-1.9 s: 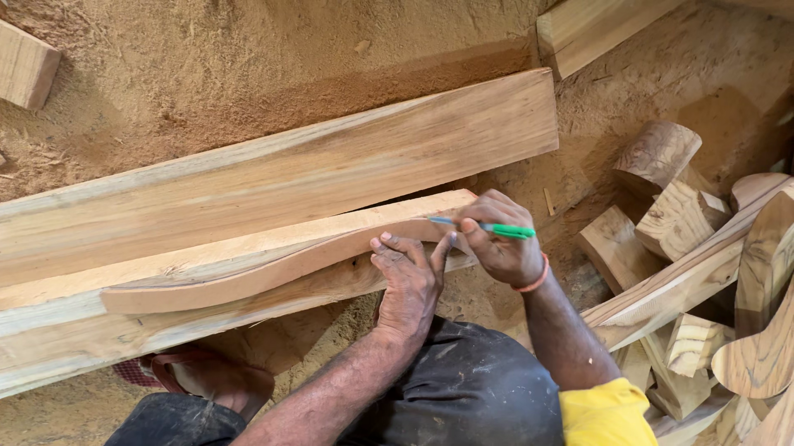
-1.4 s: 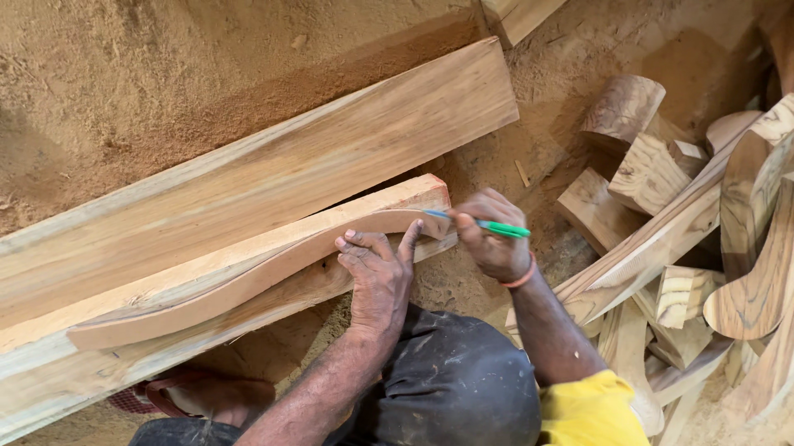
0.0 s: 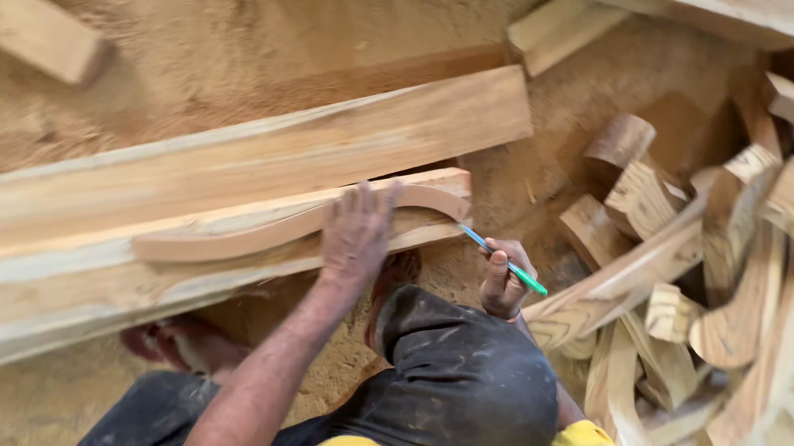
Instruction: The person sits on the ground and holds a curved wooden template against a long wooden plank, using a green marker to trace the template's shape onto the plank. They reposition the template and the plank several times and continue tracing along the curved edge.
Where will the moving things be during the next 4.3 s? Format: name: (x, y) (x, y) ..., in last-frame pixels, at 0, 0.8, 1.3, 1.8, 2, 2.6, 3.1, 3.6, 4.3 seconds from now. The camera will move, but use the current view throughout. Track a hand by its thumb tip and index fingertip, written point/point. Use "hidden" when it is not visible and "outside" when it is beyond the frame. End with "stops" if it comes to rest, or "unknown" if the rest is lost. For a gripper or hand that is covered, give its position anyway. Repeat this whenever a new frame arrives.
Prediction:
curved wooden template: (298, 224) (201, 399) outside (216, 394) (211, 395) (205, 426) (207, 392) (219, 386) (247, 378)
green marker pen: (504, 261) (460, 349) (421, 408) (380, 371) (385, 373) (400, 371) (382, 364) (390, 384) (415, 363)
left hand: (376, 214)/(387, 180) (249, 377)/(238, 356) outside (229, 385)/(241, 382) (205, 397)/(213, 397) outside (68, 416)/(19, 395) (192, 389)/(167, 374) (198, 392)/(183, 377)
right hand: (499, 250)/(490, 243) (436, 354)/(443, 343) (398, 440)/(401, 402) (373, 379)/(363, 376) (366, 389)/(365, 375) (383, 372)/(382, 361) (360, 370)/(361, 362) (371, 385)/(369, 384) (392, 367)/(396, 362)

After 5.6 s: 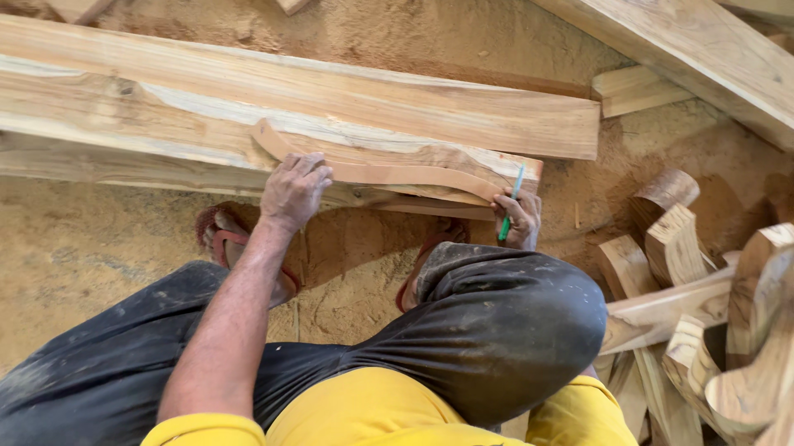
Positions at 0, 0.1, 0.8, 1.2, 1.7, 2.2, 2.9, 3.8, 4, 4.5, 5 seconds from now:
green marker pen: (511, 204) (511, 204) (527, 215) (520, 210) (517, 210) (519, 217) (523, 214) (522, 216) (520, 219) (522, 220) (539, 212)
left hand: (328, 179)/(325, 171) (327, 179)/(325, 172) (327, 185)/(324, 175) (334, 182)/(329, 174) (331, 181)/(328, 174) (326, 190)/(324, 182) (328, 186)/(331, 180) (330, 188)/(330, 181) (329, 195)/(327, 186) (329, 196)/(327, 186) (328, 190)/(324, 180)
right hand: (493, 202)/(498, 196) (493, 202)/(497, 197) (507, 212)/(515, 207) (504, 207)/(507, 201) (500, 207)/(503, 202) (502, 216)/(504, 211) (505, 210)/(508, 206) (505, 215)/(506, 209) (506, 218)/(507, 213) (504, 219)/(505, 213) (525, 208)/(523, 208)

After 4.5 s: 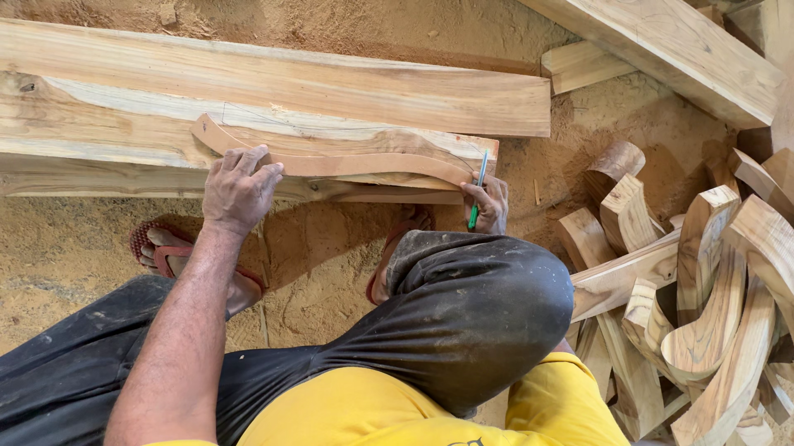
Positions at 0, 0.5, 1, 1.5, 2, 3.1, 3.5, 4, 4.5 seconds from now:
curved wooden template: (328, 165) (335, 161) (328, 171) (343, 159) (337, 163) (331, 165) (335, 156) (361, 135) (343, 131)
green marker pen: (479, 191) (494, 181) (482, 194) (482, 183) (482, 186) (482, 188) (487, 180) (493, 162) (489, 150)
left hand: (280, 181)/(277, 171) (278, 174)/(273, 164) (277, 179)/(272, 163) (284, 168)/(279, 157) (282, 173)/(277, 160) (288, 176)/(284, 164) (294, 174)/(285, 155) (324, 137)/(255, 100) (317, 136)/(236, 100)
right hand: (462, 191)/(462, 184) (481, 178)/(479, 178) (463, 199)/(469, 189) (468, 186)/(467, 177) (466, 188)/(467, 182) (468, 190)/(468, 183) (468, 181)/(472, 174) (473, 160)/(478, 154) (464, 153)/(471, 147)

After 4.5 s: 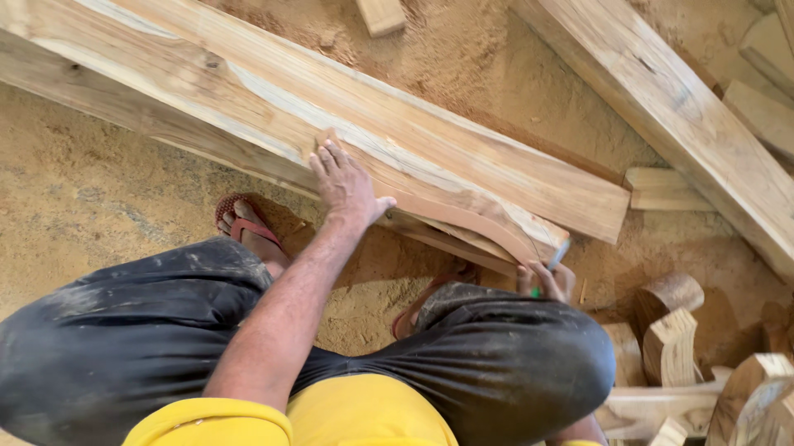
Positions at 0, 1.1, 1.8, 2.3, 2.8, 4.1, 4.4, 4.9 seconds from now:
curved wooden template: (419, 207) (434, 183) (411, 187) (436, 190) (445, 187) (385, 157) (386, 156) (378, 153)
green marker pen: (548, 273) (369, 129) (439, 173) (522, 196) (472, 95) (323, 41) (300, 55) (263, 81)
left hand: (394, 201)/(339, 149) (390, 180)/(351, 126) (398, 187)/(339, 130) (407, 184)/(350, 130) (412, 179)/(356, 128) (358, 150)/(315, 110) (339, 147)/(318, 122) (337, 134)/(318, 109)
right hand: (523, 265)/(532, 263) (357, 130)/(354, 116) (430, 178)/(421, 173) (513, 200)/(506, 195) (451, 114)/(454, 117) (311, 57)/(321, 70) (285, 68)/(296, 78) (268, 102)/(282, 98)

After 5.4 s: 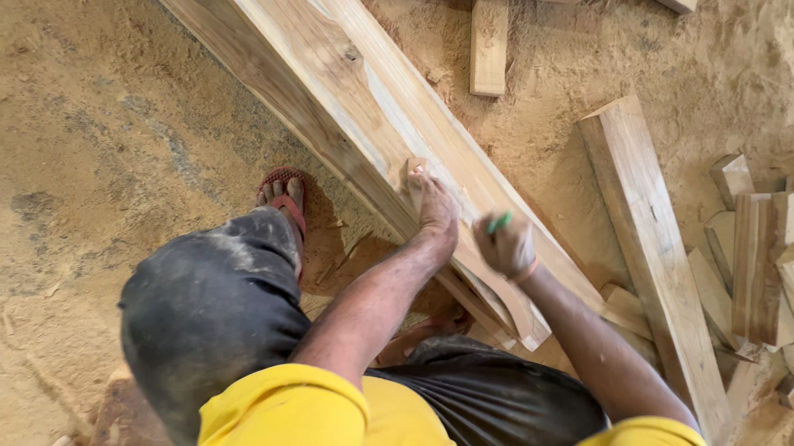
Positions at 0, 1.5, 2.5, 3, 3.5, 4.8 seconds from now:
curved wooden template: (469, 258) (453, 295) (459, 295) (467, 308) (470, 305) (460, 308)
green marker pen: (494, 225) (434, 320) (505, 367) (500, 351) (506, 350) (527, 412)
left hand: (420, 215)/(429, 184) (424, 268)/(415, 213) (432, 274)/(420, 218) (435, 286)/(426, 246) (486, 316)/(498, 318) (488, 336)/(513, 344)
right hand: (479, 220)/(482, 236) (431, 332)/(427, 308) (496, 374)/(497, 351) (486, 365)/(497, 345) (496, 357)/(504, 345) (528, 406)/(528, 400)

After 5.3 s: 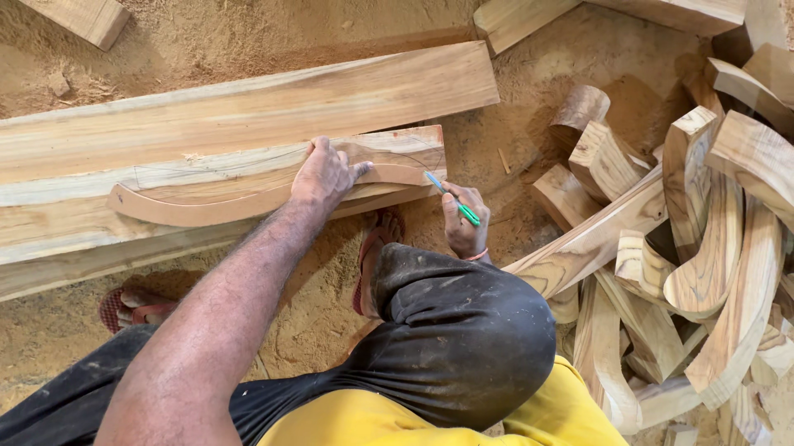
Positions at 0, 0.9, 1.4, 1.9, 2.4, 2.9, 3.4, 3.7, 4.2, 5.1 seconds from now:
curved wooden template: (273, 199) (267, 175) (265, 141) (267, 136) (263, 145) (272, 159) (260, 211) (210, 237) outside outside
green marker pen: (453, 199) (394, 155) (380, 107) (307, 84) (437, 94) (478, 127) (547, 184) (504, 202) (330, 153) (465, 64)
long knotted wooden plank: (223, 186) (223, 186) (223, 186) (223, 186) (223, 186) (223, 186) (223, 186) (223, 186) (112, 183) (212, 132)
left hand: (319, 190)/(369, 164) (319, 155)/(349, 138) (320, 162)/(323, 123) (350, 157)/(342, 112) (324, 166)/(339, 121) (319, 179)/(345, 139) (275, 211)/(279, 200) (220, 246)/(205, 226) outside (35, 260)/(16, 224)
right hand: (447, 194)/(445, 184) (389, 162)/(379, 148) (374, 109)/(367, 94) (292, 84)/(296, 91) (424, 86)/(419, 95) (476, 117)/(462, 127) (517, 183)/(551, 162) (483, 205)/(514, 177) (321, 218)/(311, 145) (455, 127)/(445, 50)

